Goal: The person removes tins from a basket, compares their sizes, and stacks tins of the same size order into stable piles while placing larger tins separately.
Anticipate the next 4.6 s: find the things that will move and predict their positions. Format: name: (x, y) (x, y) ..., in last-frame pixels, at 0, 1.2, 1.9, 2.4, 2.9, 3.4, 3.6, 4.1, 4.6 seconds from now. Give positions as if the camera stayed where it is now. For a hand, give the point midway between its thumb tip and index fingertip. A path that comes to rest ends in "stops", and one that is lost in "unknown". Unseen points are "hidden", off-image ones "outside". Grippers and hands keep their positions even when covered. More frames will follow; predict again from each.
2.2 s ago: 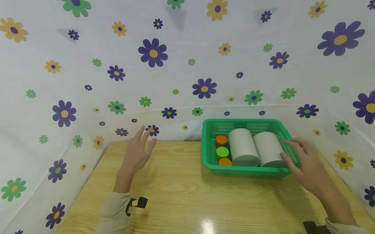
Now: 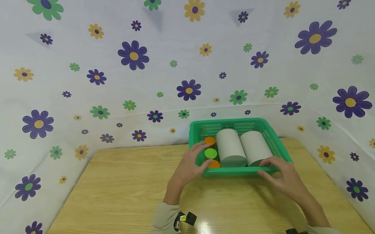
small orange tin: (214, 164) (214, 164) (214, 164) (214, 165) (213, 163) (210, 156) (209, 156) (204, 153) (196, 150)
left hand: (212, 151) (217, 160) (214, 159) (212, 161) (214, 161) (212, 155) (211, 154) (207, 151) (198, 148)

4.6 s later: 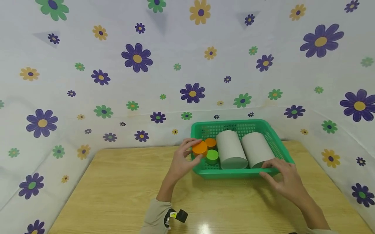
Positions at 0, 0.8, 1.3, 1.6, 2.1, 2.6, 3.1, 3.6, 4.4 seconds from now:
small orange tin: (200, 150) (182, 145) (177, 147) (175, 149) (175, 152) (175, 155) stops
left hand: (202, 147) (185, 143) (179, 145) (178, 146) (177, 149) (177, 153) (178, 154) (177, 154) (180, 144)

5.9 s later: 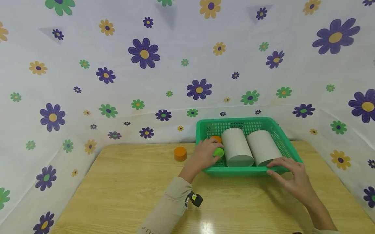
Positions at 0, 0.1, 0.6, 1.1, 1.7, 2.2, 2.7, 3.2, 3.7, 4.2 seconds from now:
small green tin: (219, 153) (219, 153) (221, 154) (220, 154) (218, 152) (214, 152) (207, 150) (198, 146) (185, 142) (181, 143)
left hand: (222, 152) (222, 152) (221, 153) (221, 151) (220, 149) (218, 150) (211, 150) (202, 145) (188, 142) (182, 143)

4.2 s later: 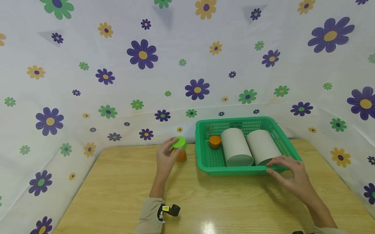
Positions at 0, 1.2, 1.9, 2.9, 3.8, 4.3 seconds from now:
left hand: (181, 143) (180, 148) (178, 146) (186, 143) (201, 144) (212, 137)

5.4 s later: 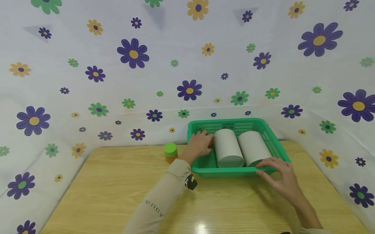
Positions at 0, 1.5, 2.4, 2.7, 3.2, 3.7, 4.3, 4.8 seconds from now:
small orange tin: (211, 141) (208, 143) (200, 144) (192, 145) (176, 139) (168, 139) (168, 142) (168, 142)
left hand: (213, 141) (210, 143) (205, 143) (196, 144) (179, 137) (170, 137) (171, 140) (171, 140)

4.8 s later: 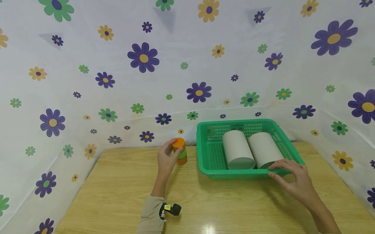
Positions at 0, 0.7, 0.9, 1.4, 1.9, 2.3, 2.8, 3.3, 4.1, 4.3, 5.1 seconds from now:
large white tin: (238, 150) (238, 150) (238, 150) (238, 150) (238, 150) (239, 150) (240, 150) (242, 150) (236, 148) (235, 147) (231, 144)
left hand: (181, 142) (187, 138) (193, 139) (218, 140) (228, 136) (232, 136) (234, 135) (236, 136) (233, 134) (232, 133) (227, 131)

